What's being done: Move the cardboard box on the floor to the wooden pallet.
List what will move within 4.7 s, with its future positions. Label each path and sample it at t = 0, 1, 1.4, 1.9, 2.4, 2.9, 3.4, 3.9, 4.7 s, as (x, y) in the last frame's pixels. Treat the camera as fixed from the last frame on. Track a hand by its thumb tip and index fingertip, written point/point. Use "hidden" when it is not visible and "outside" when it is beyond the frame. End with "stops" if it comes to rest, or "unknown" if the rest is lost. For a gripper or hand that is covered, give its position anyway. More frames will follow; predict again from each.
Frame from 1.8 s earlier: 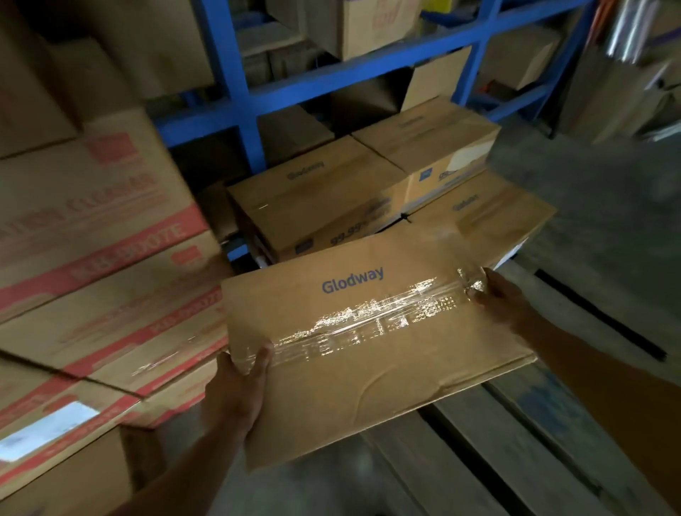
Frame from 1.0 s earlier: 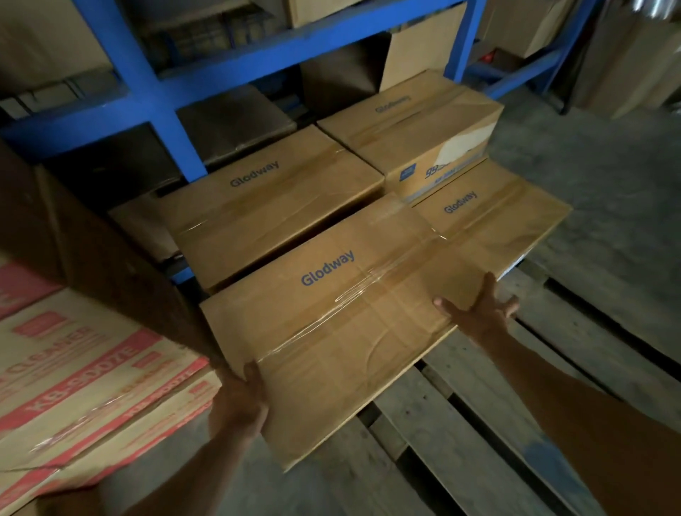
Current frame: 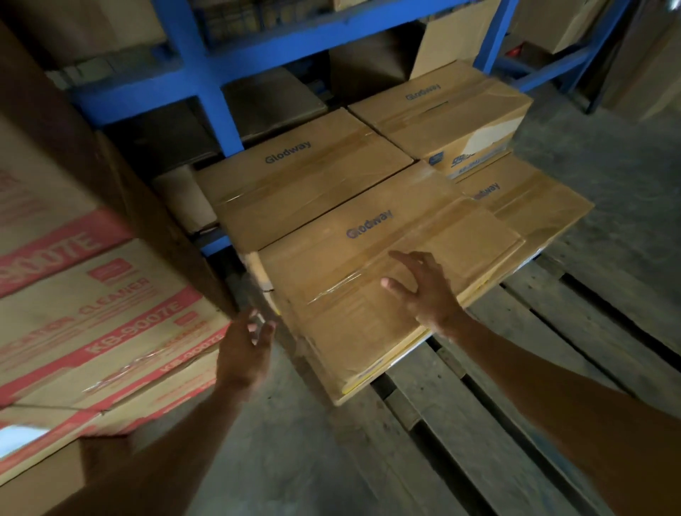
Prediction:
cardboard box with blue Glodway logo and pink stripe: hidden outside outside outside outside outside outside (648, 101) (536, 157)
left hand: (274, 321)/(265, 310) outside outside outside outside (368, 231)/(227, 252) (624, 44)/(526, 100) (580, 128)/(533, 148) (546, 225)/(495, 188)
right hand: (383, 278)/(390, 252) outside/(60, 502) outside outside unknown

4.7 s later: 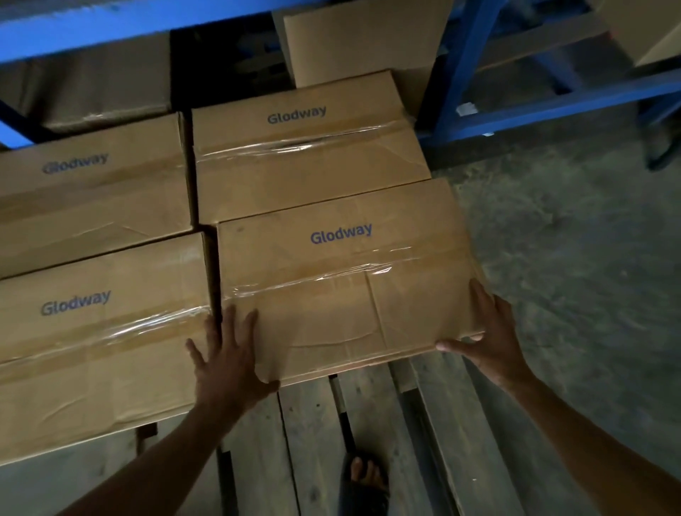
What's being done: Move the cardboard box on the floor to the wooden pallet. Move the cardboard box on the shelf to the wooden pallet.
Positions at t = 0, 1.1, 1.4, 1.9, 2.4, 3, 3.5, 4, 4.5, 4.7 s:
cardboard box with blue Glodway logo and pink stripe: (349, 279) (332, 315) stops
left hand: (284, 383)/(249, 309) outside unknown

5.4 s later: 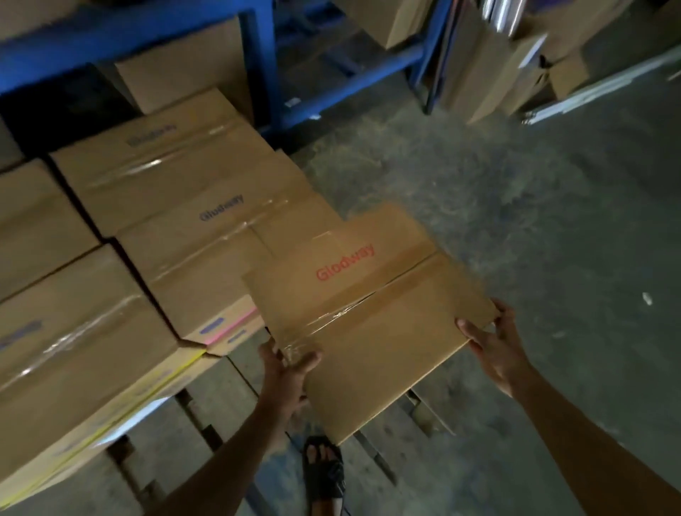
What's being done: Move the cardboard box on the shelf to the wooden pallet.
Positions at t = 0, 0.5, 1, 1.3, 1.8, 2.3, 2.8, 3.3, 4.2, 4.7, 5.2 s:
cardboard box with red Glodway logo and diamond label: (367, 314) (352, 314) (353, 317) (355, 323) stops
left hand: (321, 352)/(289, 339) (325, 355)/(307, 345) (314, 344)/(298, 331) (247, 327)/(232, 298) unknown
right hand: (458, 322)/(479, 303) (410, 323)/(420, 305) (379, 327)/(399, 301) (313, 300)/(324, 251) unknown

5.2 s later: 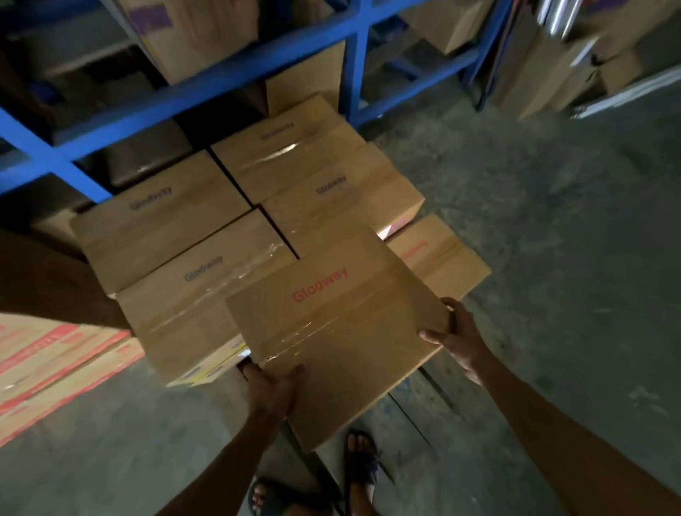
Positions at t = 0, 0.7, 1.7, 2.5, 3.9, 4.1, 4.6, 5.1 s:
left hand: (308, 362)/(269, 358) (325, 366)/(307, 362) (323, 370)/(307, 358) outside unknown
right hand: (415, 335)/(433, 302) (397, 336)/(407, 319) (376, 355)/(394, 335) outside unknown

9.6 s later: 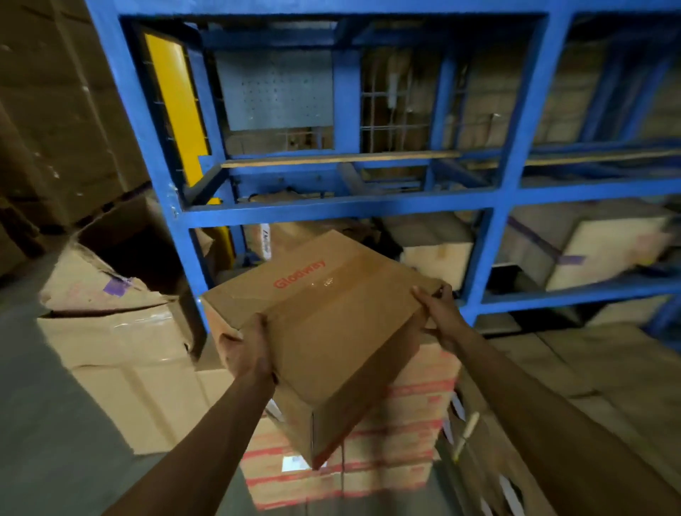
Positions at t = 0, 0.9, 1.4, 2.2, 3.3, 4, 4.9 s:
cardboard box with red Glodway logo and diamond label: (325, 330) outside outside outside outside hidden hidden
cardboard box with red Glodway logo and red stripe: (420, 372) (420, 372) (420, 372) (420, 372) (420, 372) (420, 372) (393, 323)
left hand: (257, 309)/(239, 327) outside/(651, 464) outside outside outside (422, 358)/(404, 366) (369, 317)/(335, 336)
right hand: (407, 284)/(421, 282) outside outside outside outside (497, 344)/(489, 331) (440, 331)/(450, 321)

